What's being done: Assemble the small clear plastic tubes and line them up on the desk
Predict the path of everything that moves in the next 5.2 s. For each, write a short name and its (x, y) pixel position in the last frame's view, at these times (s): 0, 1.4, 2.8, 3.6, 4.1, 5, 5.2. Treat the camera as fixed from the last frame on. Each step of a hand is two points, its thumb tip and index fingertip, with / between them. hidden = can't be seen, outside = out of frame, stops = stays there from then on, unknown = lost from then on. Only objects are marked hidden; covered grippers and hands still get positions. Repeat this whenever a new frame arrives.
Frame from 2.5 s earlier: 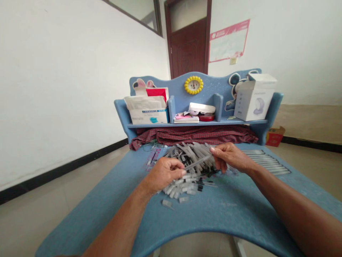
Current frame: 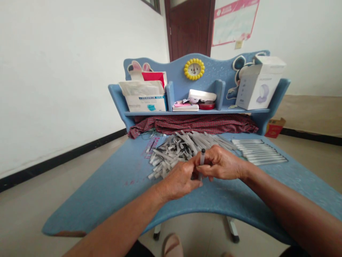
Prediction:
clear plastic pen tube: (202, 161) hidden (272, 167) stops
left hand: (199, 183)/(205, 171) (199, 169)/(198, 152) (191, 161)/(192, 161) (169, 175)/(171, 177) (166, 173)/(169, 175) (179, 144)/(184, 145) (183, 145)/(187, 146)
right hand: (200, 171)/(201, 177) (232, 146)/(228, 147) (263, 178)/(261, 176) (239, 179)/(234, 178) (240, 177)/(229, 177) (233, 175)/(222, 175) (232, 175)/(221, 174)

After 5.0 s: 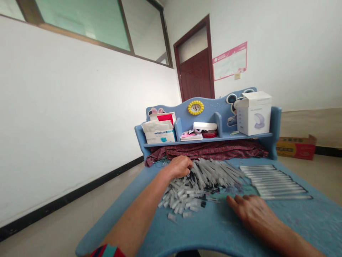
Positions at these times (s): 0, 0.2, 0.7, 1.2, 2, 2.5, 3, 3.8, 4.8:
clear plastic pen tube: hidden hidden hidden hidden hidden hidden (202, 162) (204, 169) (204, 187)
thin black ink refill: hidden hidden hidden (206, 164) (215, 164) (215, 165) (215, 161) (216, 163) hidden
left hand: (187, 172)/(193, 172) (191, 173)/(195, 174) (192, 159)/(194, 161) (203, 166)/(204, 165) (192, 166)/(197, 164) (194, 167)/(196, 168) (200, 165)/(202, 163) (208, 171)/(211, 171) (215, 177)/(215, 176)
right hand: (244, 206)/(232, 206) (243, 206)/(231, 204) (229, 195)/(226, 194) (204, 171)/(207, 175) (219, 160)/(220, 163) (217, 163)/(218, 165) (224, 158)/(224, 158) (226, 158)/(225, 159) (229, 193)/(227, 196)

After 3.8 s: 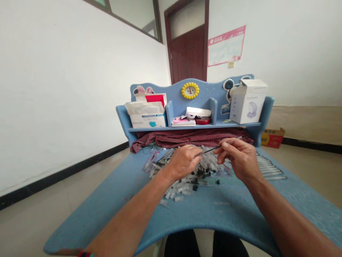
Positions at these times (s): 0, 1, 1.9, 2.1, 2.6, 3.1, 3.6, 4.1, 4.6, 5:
clear plastic pen tube: (197, 155) (196, 173) (198, 177) (197, 177) (208, 167) stops
small black end plug: (217, 182) hidden (210, 158) (208, 159) hidden hidden hidden hidden hidden hidden
left hand: (201, 158)/(203, 157) (208, 163)/(207, 162) (210, 168)/(210, 170) (211, 168)/(211, 171) (207, 173)/(206, 174) (207, 175)/(204, 175) (207, 175)/(206, 174) (208, 175)/(206, 175) (210, 177)/(205, 176) (205, 178)/(199, 179)
right hand: (223, 144)/(221, 145) (219, 178)/(217, 180) (212, 157)/(210, 158) (211, 157)/(210, 160) (207, 164)/(212, 170) (206, 163)/(214, 174) (205, 164)/(213, 174) (205, 165)/(213, 174) (205, 164)/(215, 175) (205, 162)/(217, 173)

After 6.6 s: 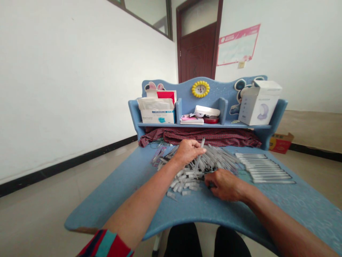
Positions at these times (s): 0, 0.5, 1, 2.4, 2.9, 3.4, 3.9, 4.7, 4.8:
clear plastic pen tube: (200, 151) (198, 152) (198, 152) (206, 157) (207, 158) (207, 162) (196, 144) (203, 148) (203, 148)
short clear pen cap: hidden hidden hidden (218, 157) (215, 150) (215, 152) (206, 168) stops
left hand: (206, 151)/(202, 152) (205, 145)/(200, 148) (205, 145)/(200, 148) (211, 158)/(208, 159) (216, 153)/(211, 154) (217, 157)/(212, 157) (201, 137)/(198, 138) (208, 140)/(204, 142) (208, 140)/(204, 142)
right hand: (215, 188)/(209, 189) (217, 188)/(211, 188) (205, 189)/(206, 190) (218, 160)/(220, 165) (214, 154)/(213, 156) (212, 160)/(214, 159) (205, 177)/(207, 175) stops

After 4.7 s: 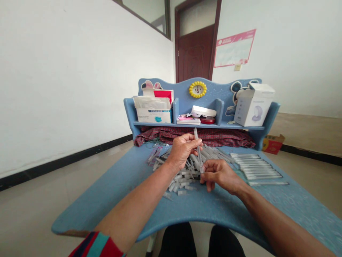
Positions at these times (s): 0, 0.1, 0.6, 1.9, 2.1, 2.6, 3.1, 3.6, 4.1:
clear plastic pen tube: (199, 148) (199, 149) (200, 145) (203, 146) (202, 148) (220, 168) (220, 161) (265, 185) (261, 184)
short clear pen cap: (203, 169) (203, 169) (205, 164) (207, 161) (208, 160) hidden hidden hidden hidden
left hand: (204, 140)/(200, 142) (204, 140)/(200, 142) (203, 142)/(201, 145) (204, 143)/(202, 146) (206, 144)/(203, 147) (211, 164)/(203, 164) (210, 148)/(201, 157) (208, 158)/(201, 163) (206, 155)/(200, 160)
right hand: (199, 177)/(203, 175) (200, 176)/(203, 175) (202, 168)/(205, 168) (207, 162)/(209, 164) (206, 162)/(209, 165) (213, 157)/(207, 151) (228, 159)/(226, 158) (289, 186)/(283, 186) (273, 182)/(266, 182)

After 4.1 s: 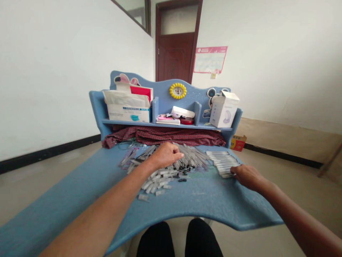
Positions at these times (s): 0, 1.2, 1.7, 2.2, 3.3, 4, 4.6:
clear plastic pen tube: (229, 176) (219, 183) stops
thin black ink refill: hidden hidden hidden (184, 152) (203, 156) (200, 155) (203, 149)
left hand: (184, 155)/(178, 161) (178, 154)/(174, 159) (174, 156)/(177, 154) (174, 149)/(177, 149) (167, 147)/(168, 149) (166, 148)/(168, 150) (172, 149)/(172, 151)
right hand: (238, 175)/(233, 176) (181, 167)/(184, 171) (184, 160)/(184, 166) (182, 158)/(184, 160) (206, 154)/(209, 163) (204, 154)/(207, 163) (210, 152)/(214, 161)

